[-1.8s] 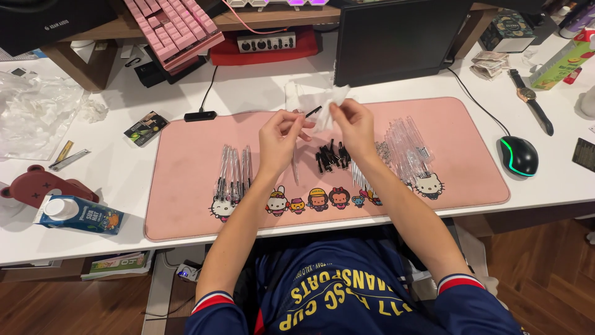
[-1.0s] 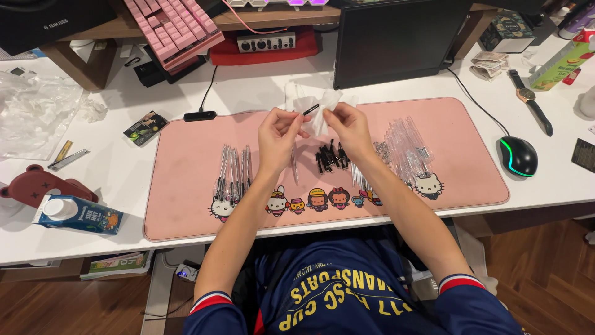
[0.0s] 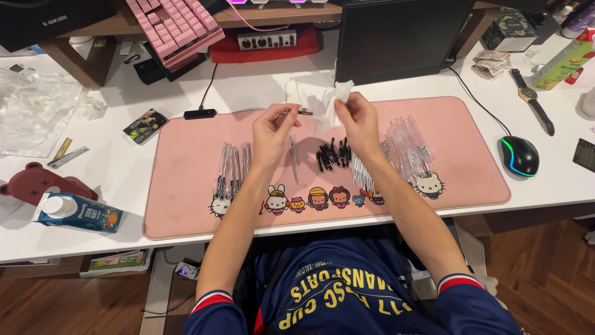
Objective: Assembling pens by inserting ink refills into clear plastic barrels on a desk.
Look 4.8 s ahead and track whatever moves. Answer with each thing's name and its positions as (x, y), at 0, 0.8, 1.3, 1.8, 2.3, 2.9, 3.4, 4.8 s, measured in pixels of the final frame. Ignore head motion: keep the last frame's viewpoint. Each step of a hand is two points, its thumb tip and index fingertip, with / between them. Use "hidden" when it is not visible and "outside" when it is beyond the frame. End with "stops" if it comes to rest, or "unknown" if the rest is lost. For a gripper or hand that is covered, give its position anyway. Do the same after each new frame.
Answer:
white tissue wipe: (333, 102) (318, 120) (323, 115) (323, 116) (322, 116) (324, 114) (326, 116) (332, 106)
left hand: (294, 111)/(295, 106) (310, 122)/(299, 110) (307, 120)/(296, 111) (306, 118)/(297, 111) (309, 124)/(296, 112) (315, 129)/(312, 120) (321, 133)/(322, 125) (305, 119)/(304, 115)
right hand: (334, 102)/(333, 100) (313, 125)/(311, 119) (321, 116)/(321, 112) (322, 116)/(322, 113) (322, 116)/(322, 113) (325, 113)/(324, 111) (327, 112)/(331, 115) (334, 102)/(333, 103)

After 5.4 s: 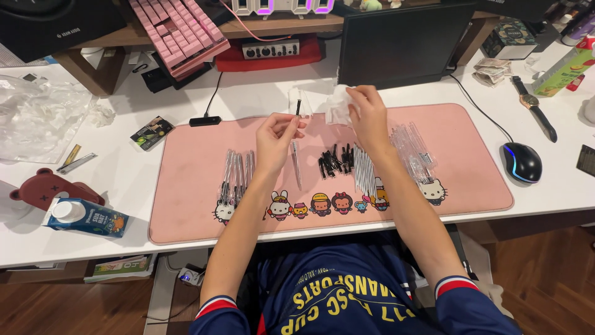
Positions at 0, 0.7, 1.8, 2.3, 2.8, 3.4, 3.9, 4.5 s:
black pen clicker piece: (298, 107) (319, 127) (340, 113) (343, 113) (342, 113) (338, 116) (329, 123) (327, 123)
clear pen barrel with refill: (296, 166) (296, 166) (303, 140) (321, 147) (316, 152) (313, 152) (308, 154) (308, 153)
left hand: (299, 120)/(297, 117) (313, 130)/(315, 128) (305, 131)/(305, 138) (320, 141)/(334, 145) (320, 139)/(334, 144) (320, 138)/(334, 142) stops
right hand: (352, 105)/(347, 92) (325, 121)/(323, 115) (350, 103)/(351, 97) (355, 101)/(355, 97) (353, 104)/(353, 99) (344, 108)/(345, 103) (334, 116)/(333, 111) (334, 117)/(332, 113)

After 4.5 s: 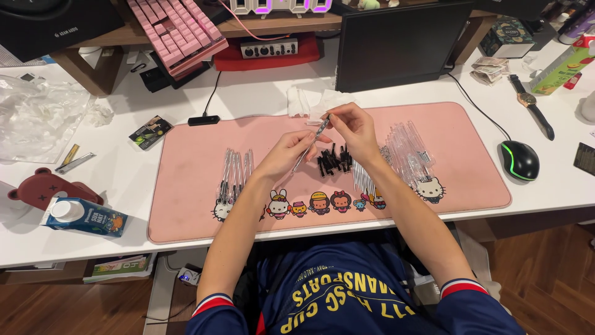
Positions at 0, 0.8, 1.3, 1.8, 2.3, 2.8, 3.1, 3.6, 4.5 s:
black pen clicker piece: (325, 123) (322, 117) (323, 118) (327, 111) (330, 113) (330, 110) (332, 110) (317, 118) (316, 143)
clear pen barrel with refill: (306, 152) (306, 148) (309, 148) (317, 140) (318, 142) (317, 140) (315, 138) (293, 115) (299, 123)
left hand: (315, 134)/(329, 139) (315, 129)/(320, 145) (316, 129)/(325, 139) (319, 135)/(329, 136) (320, 137)/(329, 139) (318, 136)/(327, 137) (317, 134)/(325, 128) (291, 118)/(296, 111) (297, 117)/(307, 119)
right hand: (332, 117)/(330, 112) (322, 127)/(324, 108) (322, 125)/(326, 108) (322, 125)/(328, 99) (322, 126)/(328, 99) (321, 125)/(328, 99) (330, 116)/(332, 99) (325, 122)/(330, 117) (317, 149)/(306, 131)

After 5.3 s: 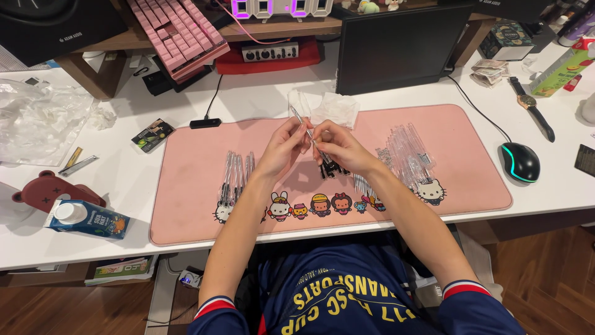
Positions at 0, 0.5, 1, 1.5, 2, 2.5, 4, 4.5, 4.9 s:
black pen clicker piece: (318, 149) (333, 114) (328, 118) (320, 121) (314, 141) hidden hidden hidden hidden
clear pen barrel with refill: (303, 126) (303, 118) (295, 116) (291, 118) (282, 120) (216, 151) hidden hidden hidden
left hand: (303, 125)/(311, 125) (297, 120)/(301, 113) (289, 118)/(294, 110) (288, 116)/(292, 113) (269, 109)/(268, 104) (210, 139)/(207, 132) (320, 160)/(308, 165) (333, 160)/(315, 176) (326, 152)/(315, 164)
right hand: (318, 143)/(311, 137) (345, 112)/(332, 109) (338, 117)/(331, 114) (333, 118)/(328, 115) (314, 142)/(316, 133) (323, 133)/(322, 127) (419, 136)/(429, 137) (420, 140)/(431, 141) (434, 113)/(439, 112)

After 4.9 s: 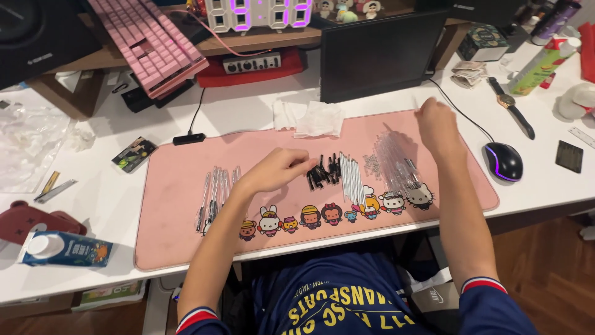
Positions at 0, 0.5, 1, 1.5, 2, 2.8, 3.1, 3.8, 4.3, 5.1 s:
white tissue wipe: (321, 119) (321, 119) (311, 116) (299, 112) (329, 119) (295, 121) (294, 126) (302, 123) (321, 108) (324, 107)
empty clear pen barrel: (416, 104) (318, 115) (276, 112) (273, 110) (277, 112) (295, 118) (301, 120) (318, 111) (313, 127) (311, 130)
left hand: (314, 161)/(303, 174) (311, 151)/(314, 145) (279, 138)/(284, 140) (276, 136)/(281, 138) (279, 136)/(283, 139) (297, 140)/(302, 143) (305, 148)/(311, 148) (302, 144)/(308, 142) (297, 141)/(308, 146) (295, 140)/(306, 150)
right hand: (418, 115)/(424, 114) (315, 123)/(315, 118) (317, 124)/(317, 117) (297, 109)/(298, 100) (344, 117)/(344, 102) (307, 125)/(303, 119) (302, 133)/(307, 119) (305, 125)/(302, 117) (324, 109)/(322, 104) (328, 111)/(325, 104)

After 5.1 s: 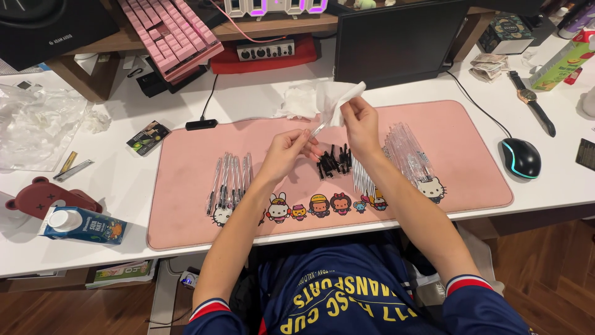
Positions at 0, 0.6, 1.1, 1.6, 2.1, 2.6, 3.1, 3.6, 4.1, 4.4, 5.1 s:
white tissue wipe: (338, 99) (340, 97) (346, 91) (348, 90) (353, 88) (309, 128) (311, 114) (332, 106) (334, 106) (334, 106) (329, 109)
empty clear pen barrel: (324, 122) (323, 121) (324, 119) (322, 120) (281, 111) (304, 116) (292, 111) (331, 112) (329, 116) stops
left hand: (308, 131)/(318, 142) (307, 130)/(316, 140) (308, 131)/(312, 132) (310, 133)/(310, 131) (279, 114)/(282, 113) (304, 124)/(300, 116) (289, 118)/(290, 119) (319, 137)/(323, 147) (320, 142)/(324, 151) (319, 142)/(323, 151) (317, 141)/(319, 146)
right hand: (342, 103)/(339, 95) (345, 102)/(342, 97) (351, 97)/(349, 91) (356, 99)/(353, 95) (359, 91)/(359, 87) (307, 129)/(304, 123) (317, 121)/(314, 115) (337, 106)/(333, 100) (339, 104)/(335, 97) (338, 106)/(334, 101) (334, 107)/(330, 101)

